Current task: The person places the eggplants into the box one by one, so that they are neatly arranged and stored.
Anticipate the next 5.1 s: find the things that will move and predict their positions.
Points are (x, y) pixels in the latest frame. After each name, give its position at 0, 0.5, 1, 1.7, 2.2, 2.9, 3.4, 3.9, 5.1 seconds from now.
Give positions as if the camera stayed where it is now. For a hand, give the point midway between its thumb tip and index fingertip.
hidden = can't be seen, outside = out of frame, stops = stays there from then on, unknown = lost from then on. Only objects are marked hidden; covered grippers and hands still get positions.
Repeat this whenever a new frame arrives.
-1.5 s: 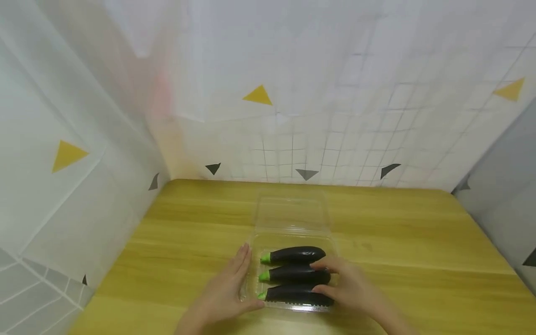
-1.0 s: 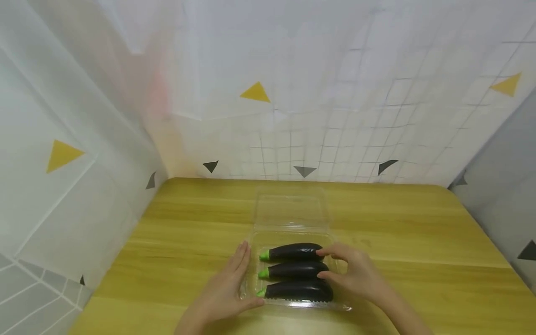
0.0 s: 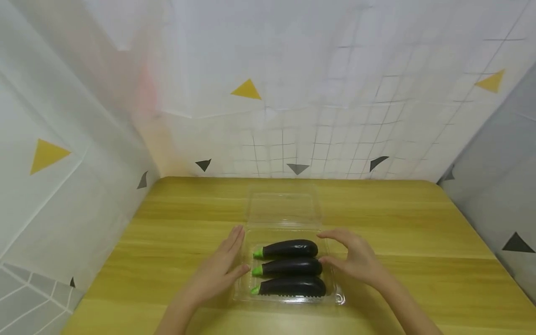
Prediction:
clear plastic clamshell box: (286, 243) (286, 243) (286, 243) (286, 243) (286, 243) (286, 243) (285, 241) (285, 237) (285, 228)
left hand: (252, 247) (249, 230) (250, 224) (250, 220) (251, 217) (252, 216) (254, 218) (254, 215) (249, 207)
right hand: (325, 249) (326, 240) (328, 234) (329, 227) (329, 224) (329, 222) (329, 221) stops

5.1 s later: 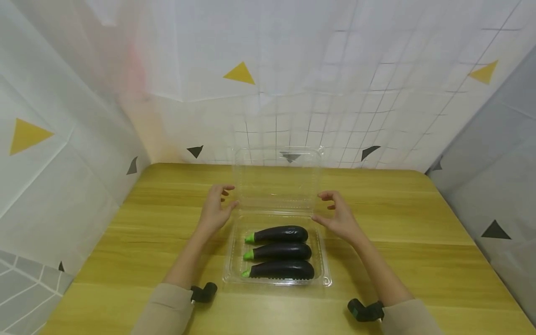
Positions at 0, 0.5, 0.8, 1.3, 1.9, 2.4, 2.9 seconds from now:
left hand: (242, 195) (242, 196) (242, 196) (242, 192) (241, 186) (240, 184) (239, 180)
right hand: (321, 207) (324, 202) (325, 198) (327, 195) (329, 192) stops

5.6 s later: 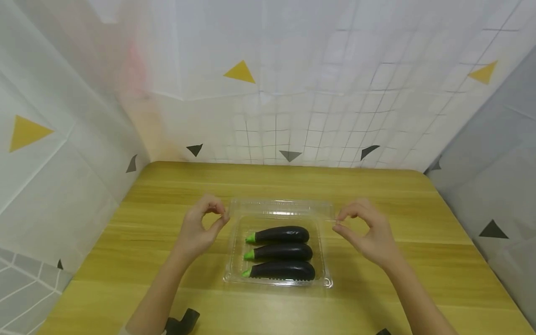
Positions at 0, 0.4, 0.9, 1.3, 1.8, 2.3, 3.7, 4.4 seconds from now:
left hand: (231, 216) (229, 240) (234, 272) (236, 272) (235, 277) (234, 276) stops
right hand: (342, 225) (340, 256) (336, 279) (335, 281) (335, 286) (335, 286) (336, 283) (336, 280)

